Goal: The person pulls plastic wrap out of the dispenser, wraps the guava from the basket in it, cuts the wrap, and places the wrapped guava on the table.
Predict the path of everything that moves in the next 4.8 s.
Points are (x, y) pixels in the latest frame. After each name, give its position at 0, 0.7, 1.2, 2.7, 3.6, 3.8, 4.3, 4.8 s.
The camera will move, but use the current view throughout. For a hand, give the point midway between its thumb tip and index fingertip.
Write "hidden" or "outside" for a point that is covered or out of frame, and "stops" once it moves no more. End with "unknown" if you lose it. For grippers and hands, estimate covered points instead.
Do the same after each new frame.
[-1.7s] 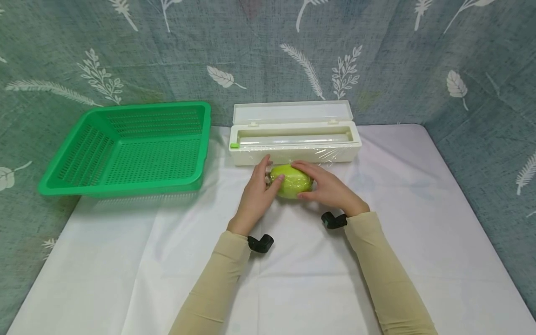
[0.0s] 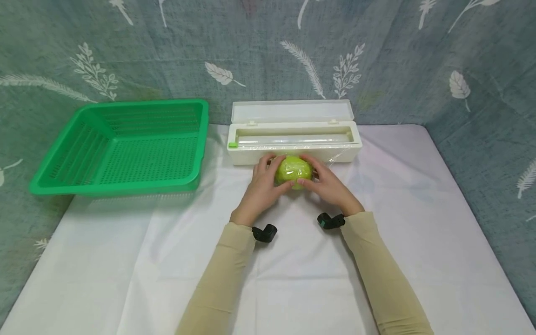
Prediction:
green guava: (293, 172) (292, 170) (293, 170) (295, 166) (295, 161) (296, 160) (297, 159) (298, 175)
clear plastic wrap sheet: (293, 167) (292, 165) (293, 165) (295, 161) (295, 158) (296, 156) (297, 155) (298, 167)
left hand: (280, 170) (281, 168) (279, 171) (277, 161) (277, 155) (278, 153) (279, 152) (280, 169)
right hand: (288, 167) (290, 166) (292, 165) (293, 163) (293, 161) (293, 160) (296, 161) (298, 175)

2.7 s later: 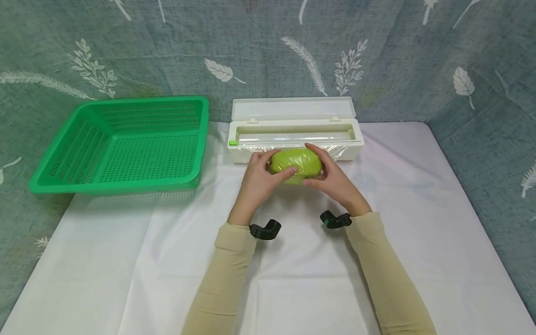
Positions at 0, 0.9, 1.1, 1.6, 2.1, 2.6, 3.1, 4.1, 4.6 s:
green guava: (296, 165) (296, 160) (297, 158) (299, 158) (299, 174) (297, 184) (297, 185) (292, 180) (293, 174)
clear plastic wrap sheet: (296, 160) (296, 156) (297, 155) (299, 154) (299, 166) (297, 173) (297, 172) (293, 171) (295, 167)
left hand: (278, 160) (278, 154) (279, 152) (280, 151) (281, 168) (278, 177) (278, 179) (272, 172) (273, 167)
right hand: (294, 162) (294, 160) (294, 159) (297, 160) (299, 174) (294, 182) (294, 183) (289, 175) (293, 168)

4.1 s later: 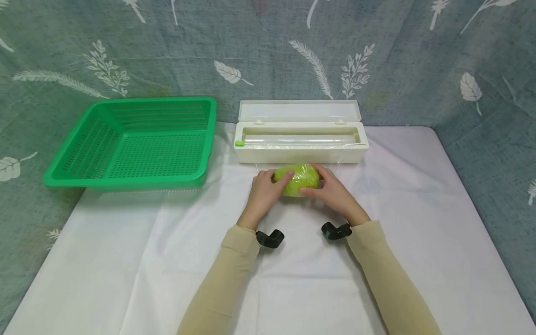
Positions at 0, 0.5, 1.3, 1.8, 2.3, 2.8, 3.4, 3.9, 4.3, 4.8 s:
green guava: (296, 181) (297, 175) (296, 173) (295, 170) (297, 169) (295, 170) (289, 171) (281, 178) stops
clear plastic wrap sheet: (297, 172) (299, 168) (297, 167) (295, 165) (299, 165) (297, 165) (289, 164) hidden hidden hidden
left hand: (277, 173) (278, 167) (278, 167) (274, 161) (292, 167) (291, 171) (284, 169) (270, 171) (266, 169) (278, 172)
right hand: (294, 176) (298, 169) (290, 175) (289, 171) (293, 168) (292, 154) (240, 139) (231, 142) (231, 146) (238, 143)

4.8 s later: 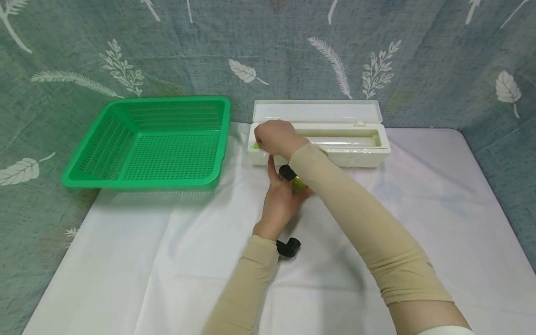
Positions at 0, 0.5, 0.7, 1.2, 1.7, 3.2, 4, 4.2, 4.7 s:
green guava: (296, 182) (301, 180) (300, 180) (300, 179) (301, 175) (307, 172) stops
clear plastic wrap sheet: hidden (303, 181) (302, 181) (302, 180) (301, 173) (310, 168) stops
small green sliding cutter: (257, 145) (267, 146) (267, 145) (267, 146) (282, 146) (319, 146) (338, 146) stops
right hand: (251, 145) (260, 145) (260, 145) (261, 145) (276, 145) (312, 146) (330, 146) stops

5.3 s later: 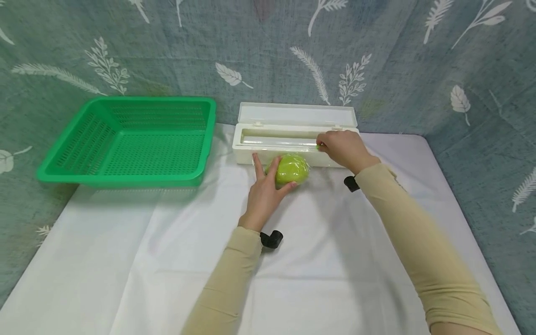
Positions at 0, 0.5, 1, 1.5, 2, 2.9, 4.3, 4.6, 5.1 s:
small green sliding cutter: (321, 147) (329, 148) (333, 148) (337, 148) (345, 148) (360, 149) stops
right hand: (309, 150) (316, 151) (320, 150) (324, 150) (332, 151) (349, 150) (348, 165) (329, 170) (309, 166)

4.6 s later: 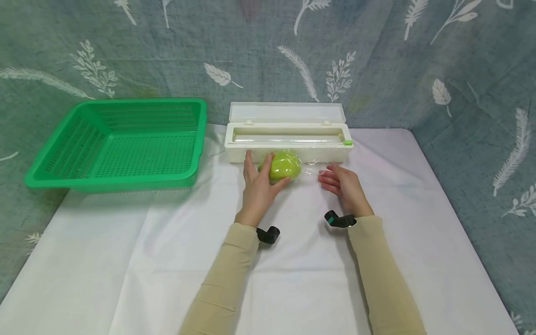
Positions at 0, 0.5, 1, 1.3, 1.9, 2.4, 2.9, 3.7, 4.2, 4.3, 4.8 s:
clear plastic wrap sheet: (290, 165) (290, 165) (288, 167) (287, 166) (285, 163) (283, 165) (284, 165) (276, 165) stops
left hand: (271, 166) (271, 167) (273, 167) (274, 167) (275, 167) (275, 167) (277, 166) (242, 155) (237, 159) (237, 160) (243, 163)
right hand: (320, 165) (300, 162) (301, 162) (300, 161) (289, 161) (286, 163) (285, 164) (274, 168) stops

